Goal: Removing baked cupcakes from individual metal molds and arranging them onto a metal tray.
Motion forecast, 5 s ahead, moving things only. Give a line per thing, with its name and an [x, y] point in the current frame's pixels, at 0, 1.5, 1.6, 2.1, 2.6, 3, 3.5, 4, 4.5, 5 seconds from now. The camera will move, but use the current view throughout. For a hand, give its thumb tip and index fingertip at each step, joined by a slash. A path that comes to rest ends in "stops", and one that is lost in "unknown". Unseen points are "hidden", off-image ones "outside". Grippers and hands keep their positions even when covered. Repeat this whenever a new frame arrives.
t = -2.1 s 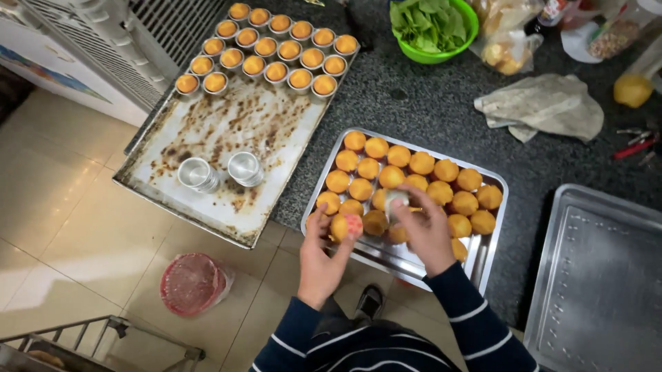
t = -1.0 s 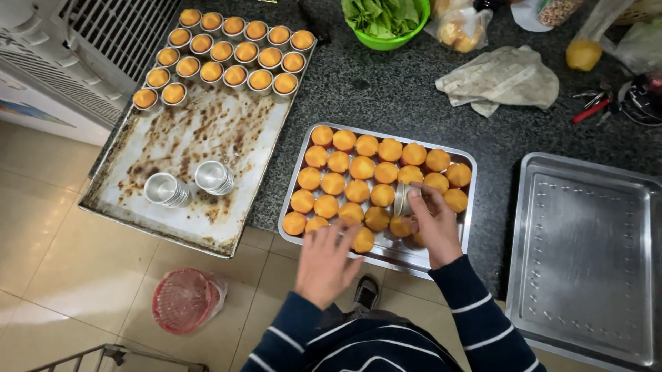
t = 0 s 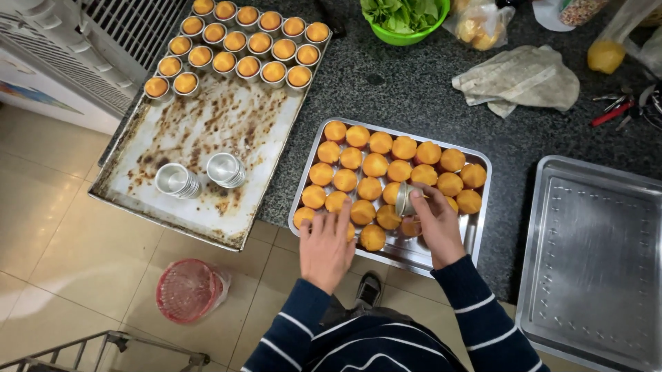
small metal mold: [408, 199] [383, 197] [377, 196] [269, 199] [224, 166] [224, 166] [224, 166] [232, 137] [207, 174] [186, 161]
stack of empty metal molds: [225, 170] [225, 170] [225, 170] [225, 170] [225, 170] [225, 170] [225, 170] [235, 140] [212, 176] [192, 163]
golden cupcake: [303, 217] [320, 222] stops
left hand: [350, 239]/[348, 201] [323, 235]/[308, 197] [320, 237]/[304, 199] [276, 201]/[256, 160] [231, 165]/[211, 121] [203, 98]/[199, 93] [207, 156]/[211, 158] [214, 138]/[215, 142] [161, 160]/[158, 156] outside/[10, 303]
right hand: [412, 189]/[414, 183] [385, 186]/[389, 183] [379, 184]/[381, 181] [277, 182]/[270, 177] [284, 146]/[280, 149] [288, 132]/[285, 134] [248, 133]/[248, 136] [232, 109]/[224, 119] [205, 145]/[221, 177] [182, 129]/[180, 163]

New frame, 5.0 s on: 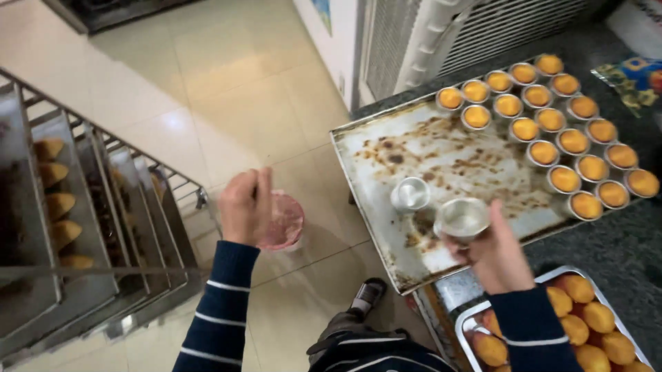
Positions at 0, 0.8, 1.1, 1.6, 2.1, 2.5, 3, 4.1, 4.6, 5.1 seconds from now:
stack of empty metal molds: [462, 223] [450, 227] stops
golden cupcake: [476, 117] [476, 117] [476, 117] [516, 193] [585, 322] outside outside outside hidden hidden
small metal mold: [476, 119] [476, 119] [476, 119] [517, 197] [584, 325] outside outside outside [507, 282] [410, 194]
left hand: [266, 171]/[257, 196] [384, 143]/[384, 138] [478, 133]/[472, 100] [494, 127]/[492, 113] [625, 371]/[657, 320] outside outside outside [520, 315]/[556, 276] [433, 214]/[445, 163]
right hand: [499, 202]/[453, 212] [472, 211]/[483, 202] [548, 237]/[543, 226] [605, 284]/[596, 272] [632, 334]/[606, 307] outside outside outside [593, 358]/[562, 331] [558, 277]/[537, 267]

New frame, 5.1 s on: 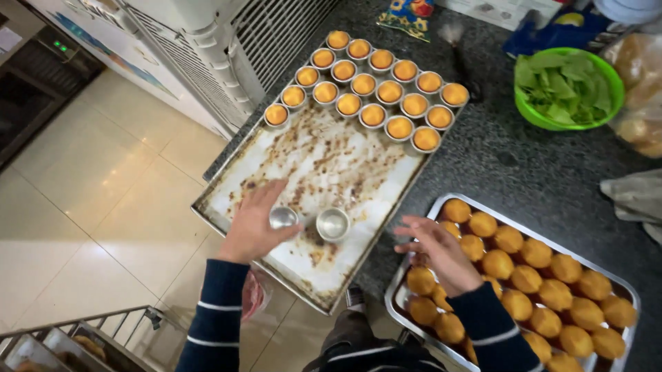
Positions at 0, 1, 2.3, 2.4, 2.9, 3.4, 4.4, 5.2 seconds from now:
golden cupcake: [275, 114] [351, 157] outside outside outside outside stops
small metal mold: [276, 116] [358, 160] outside outside outside [592, 360] [287, 224] [287, 224]
golden cupcake: [293, 96] [293, 96] [293, 96] [293, 96] [293, 96] [293, 96] [293, 96] [309, 102]
small metal mold: [294, 98] [294, 98] [294, 98] [294, 98] [294, 98] [294, 98] [294, 98] [309, 104]
left hand: [301, 232]/[286, 182] [359, 174]/[355, 143] outside/[568, 343] outside outside outside/[616, 353] [298, 212]/[283, 170] [316, 111]/[307, 81]
right hand: [413, 223]/[404, 220] [416, 205]/[403, 199] outside/[626, 358] outside outside [634, 369]/[611, 345] [425, 225]/[413, 219] [445, 209]/[434, 209]

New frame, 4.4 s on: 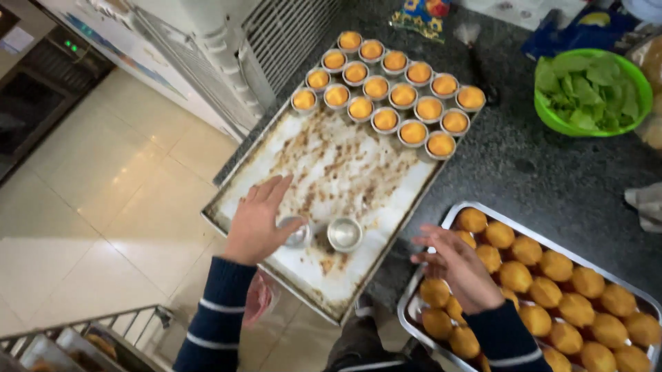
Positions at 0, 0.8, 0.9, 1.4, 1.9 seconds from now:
golden cupcake: [303, 99] [316, 104] [337, 115] [498, 284] [560, 357]
small metal mold: [304, 101] [317, 106] [341, 117] [505, 285] [576, 359]
left hand: [304, 220]/[290, 176] [323, 114]/[315, 83] [349, 130]/[343, 93] [509, 295]/[505, 262] [556, 356]/[552, 334]
right hand: [435, 236]/[422, 228] [456, 220]/[444, 218] [448, 219]/[435, 214] [521, 269]/[497, 257] [578, 352]/[577, 336]

